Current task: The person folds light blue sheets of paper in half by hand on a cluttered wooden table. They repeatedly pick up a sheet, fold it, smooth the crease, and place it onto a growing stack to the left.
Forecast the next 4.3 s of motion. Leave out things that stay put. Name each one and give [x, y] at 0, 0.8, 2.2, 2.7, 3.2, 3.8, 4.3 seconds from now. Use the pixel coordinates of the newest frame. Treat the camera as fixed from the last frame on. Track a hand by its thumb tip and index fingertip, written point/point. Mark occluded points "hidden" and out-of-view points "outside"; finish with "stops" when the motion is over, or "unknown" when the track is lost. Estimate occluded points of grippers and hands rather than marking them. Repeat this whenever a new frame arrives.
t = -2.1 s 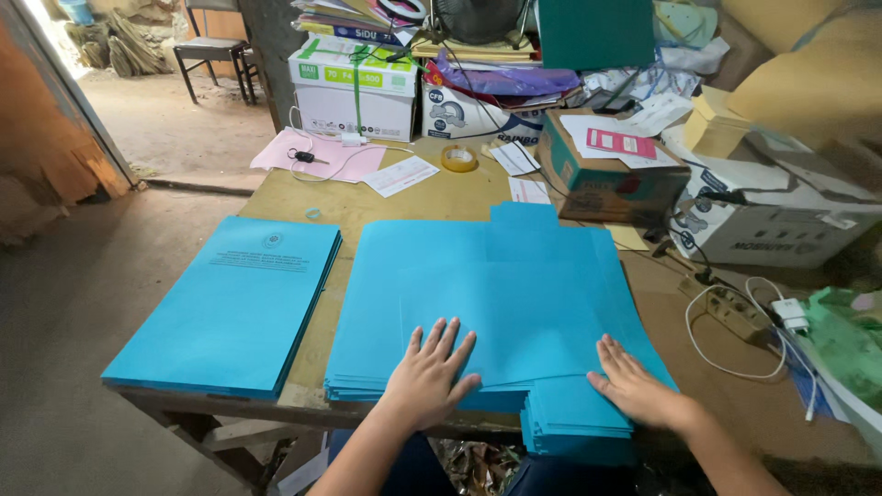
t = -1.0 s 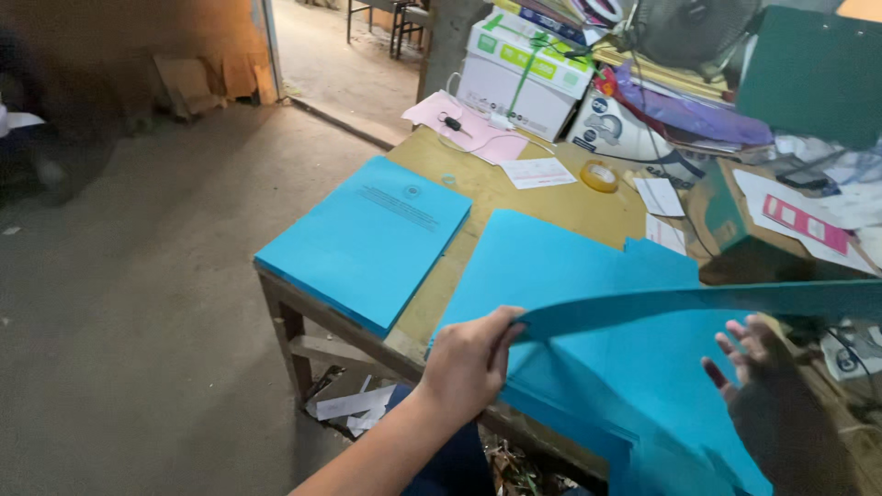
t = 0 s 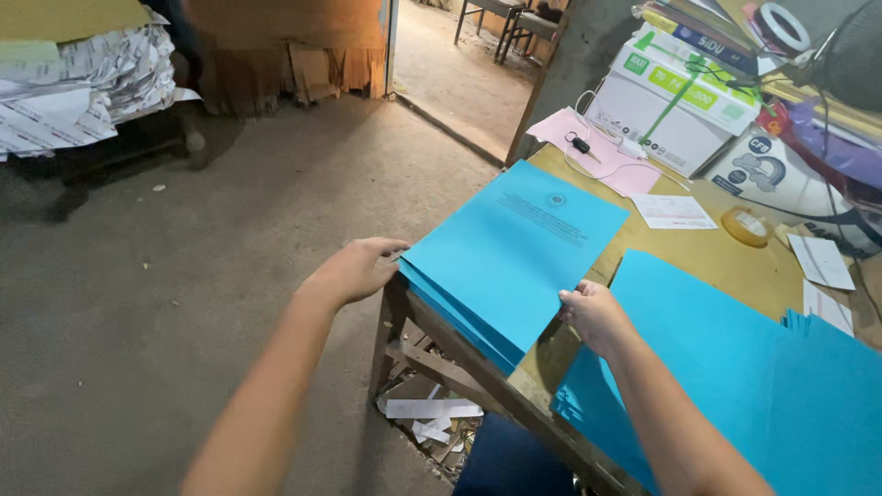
light blue paper folder: [514, 252] [507, 265] [495, 259] stops
light blue paper folder: [765, 386] [765, 386] [765, 386] [765, 386] [765, 386] [776, 441] [758, 426]
left hand: [396, 268]/[407, 246] [396, 276]/[403, 262] [386, 274]/[391, 271] [482, 308]/[472, 294] outside outside/[799, 470] outside/[781, 467]
right hand: [560, 294]/[567, 295] [553, 307]/[559, 301] [632, 399]/[628, 381] outside outside outside outside

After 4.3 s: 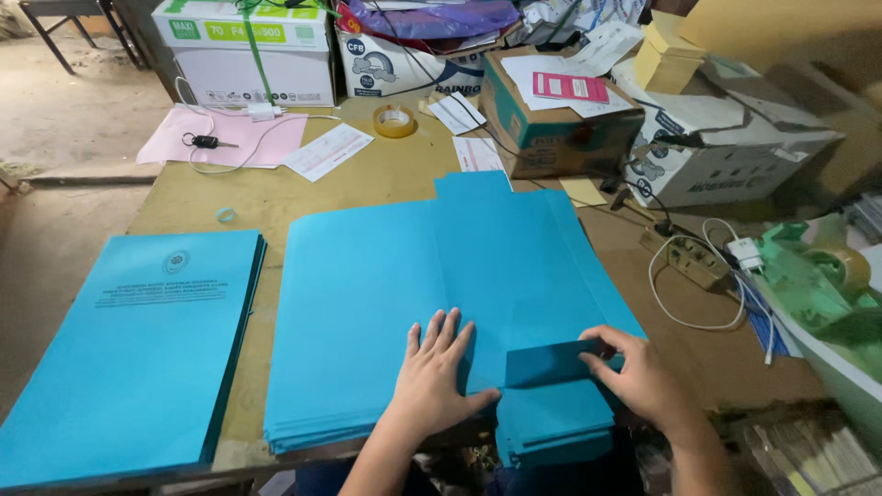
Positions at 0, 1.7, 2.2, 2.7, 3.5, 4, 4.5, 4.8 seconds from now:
light blue paper folder: [448, 303] [451, 302] [504, 287] [473, 295] [440, 307] [481, 331] [469, 309] [469, 313]
left hand: [499, 397]/[472, 323] [524, 375]/[496, 339] [469, 367]/[492, 356] [443, 398]/[455, 358] [389, 410]/[424, 408] [316, 423]/[338, 412] [349, 257]/[355, 271] [380, 273]/[351, 242]
right hand: [582, 360]/[574, 345] [550, 360]/[550, 364] [715, 360]/[718, 339] [551, 387]/[531, 370] [598, 359]/[563, 339] [645, 345]/[664, 290] [581, 295]/[587, 278] [559, 301]/[572, 274]

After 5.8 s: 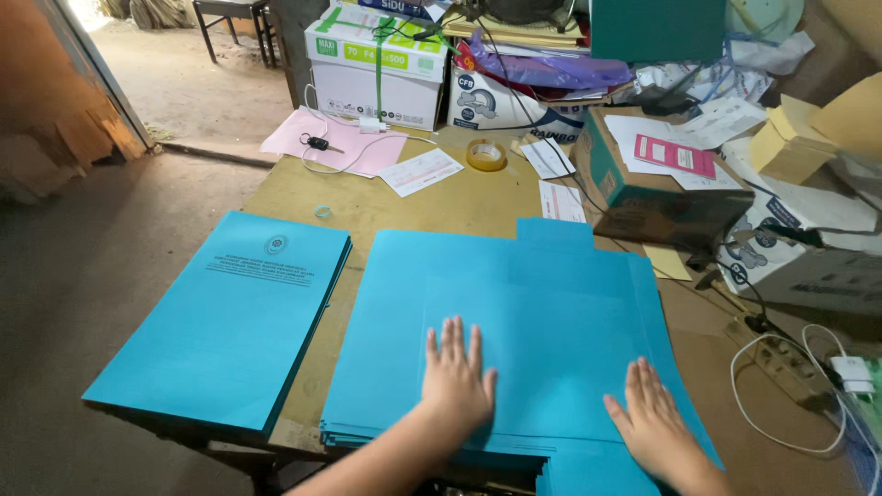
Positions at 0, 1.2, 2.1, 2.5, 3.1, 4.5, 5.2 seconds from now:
light blue paper folder: [531, 358] [533, 333] [278, 260] [261, 306] [238, 312] [222, 315] [222, 315]
left hand: [500, 370]/[479, 325] [383, 385]/[394, 373] [56, 369]/[73, 349] [54, 420]/[80, 382] [82, 417]/[94, 389] [535, 431]/[539, 415] outside/[571, 409]
right hand: [607, 397]/[634, 360] [577, 371]/[563, 365] [314, 320]/[315, 317] [314, 344]/[318, 342] [257, 437]/[284, 394] [617, 488]/[609, 448] outside/[607, 449]

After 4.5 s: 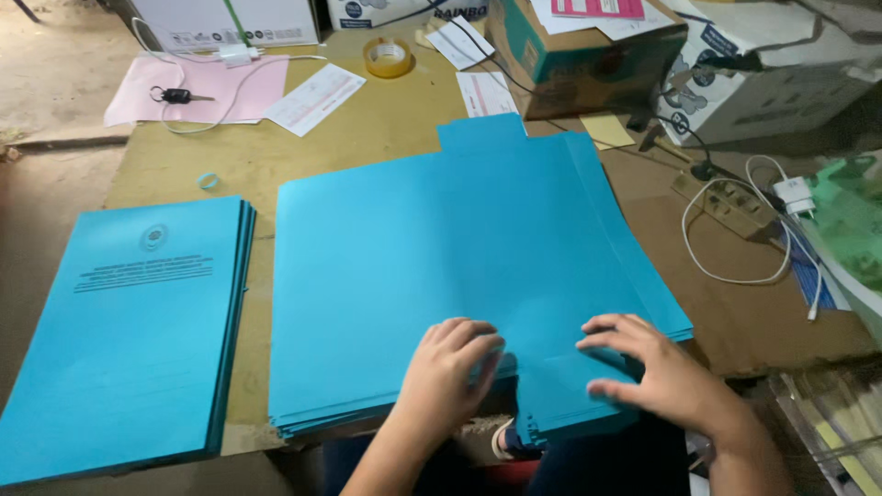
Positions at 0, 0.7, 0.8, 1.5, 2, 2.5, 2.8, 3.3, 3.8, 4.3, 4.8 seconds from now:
light blue paper folder: [462, 269] [462, 269] [462, 269] [462, 269] [459, 272] [465, 275] [465, 274] [466, 271] [452, 267] [424, 267] [433, 297]
left hand: [495, 356]/[496, 338] [553, 430]/[529, 320] [553, 437]/[531, 320] [548, 438]/[529, 319] [540, 436]/[525, 313] [546, 420]/[523, 311] [540, 370]/[536, 317] [559, 353]/[536, 339] [523, 363]/[551, 340] [541, 374]/[555, 367] [464, 456]/[476, 447]
right hand: [587, 380]/[574, 343] [588, 420]/[572, 344] [589, 424]/[571, 345] [576, 426]/[561, 343] [568, 426]/[562, 337] [593, 349]/[598, 305] [576, 371]/[568, 333] [573, 344]/[578, 335] [683, 323]/[667, 273] [552, 361]/[533, 325] [644, 295]/[619, 287]

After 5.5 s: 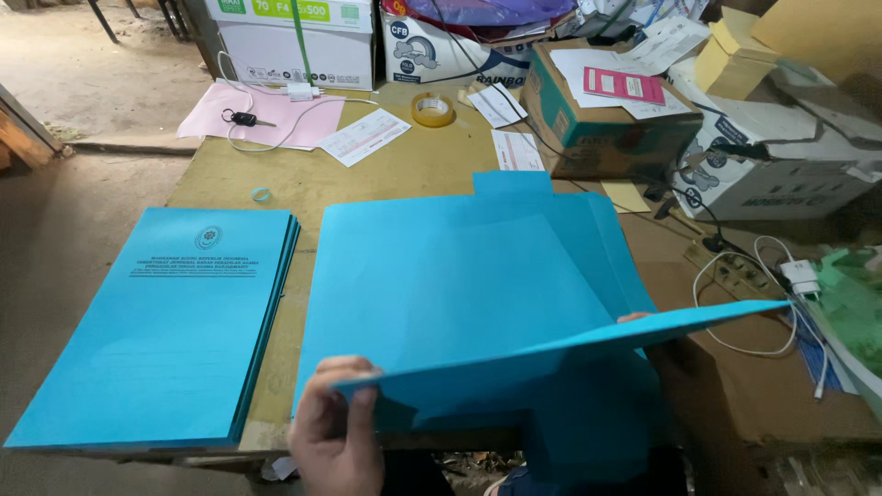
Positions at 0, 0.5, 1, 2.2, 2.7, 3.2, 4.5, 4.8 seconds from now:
light blue paper folder: [537, 351] [478, 304] [483, 303] [486, 305] [590, 242] [423, 260] [203, 311] [187, 316]
left hand: [366, 379]/[375, 380] [375, 257]/[348, 229] [440, 278]/[426, 247] [476, 385]/[464, 322] [435, 354]/[440, 339] [230, 407]/[259, 360] [52, 448]/[50, 425] [47, 452]/[54, 426]
right hand: [651, 335]/[633, 331] [576, 308]/[587, 277] [467, 312]/[454, 273] [601, 309]/[626, 281] [612, 310]/[597, 264] [493, 359]/[488, 350] [246, 350]/[275, 308] [207, 454]/[234, 403]

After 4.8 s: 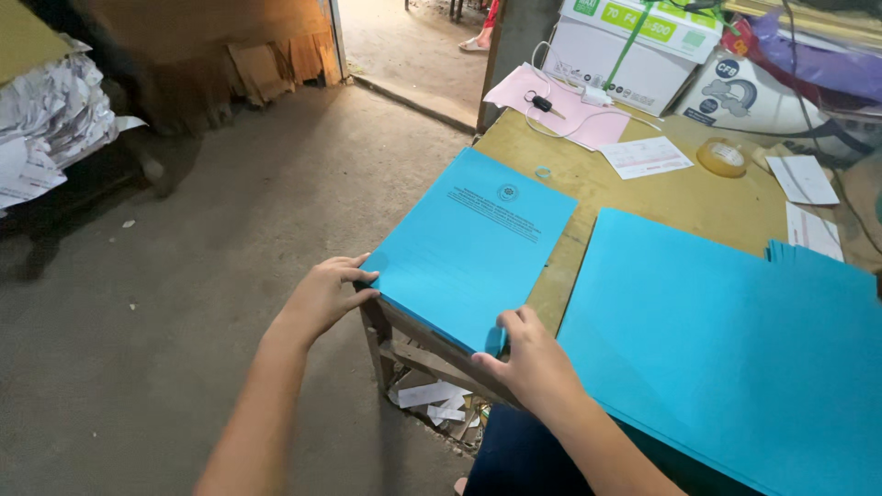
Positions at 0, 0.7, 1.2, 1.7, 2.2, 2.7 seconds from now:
light blue paper folder: [744, 344] [744, 344] [744, 344] [754, 380] [750, 371] [750, 366]
left hand: [378, 294]/[380, 278] [591, 365]/[606, 352] outside outside/[822, 494] outside outside
right hand: [472, 358]/[498, 331] [865, 476]/[848, 453] outside outside outside outside

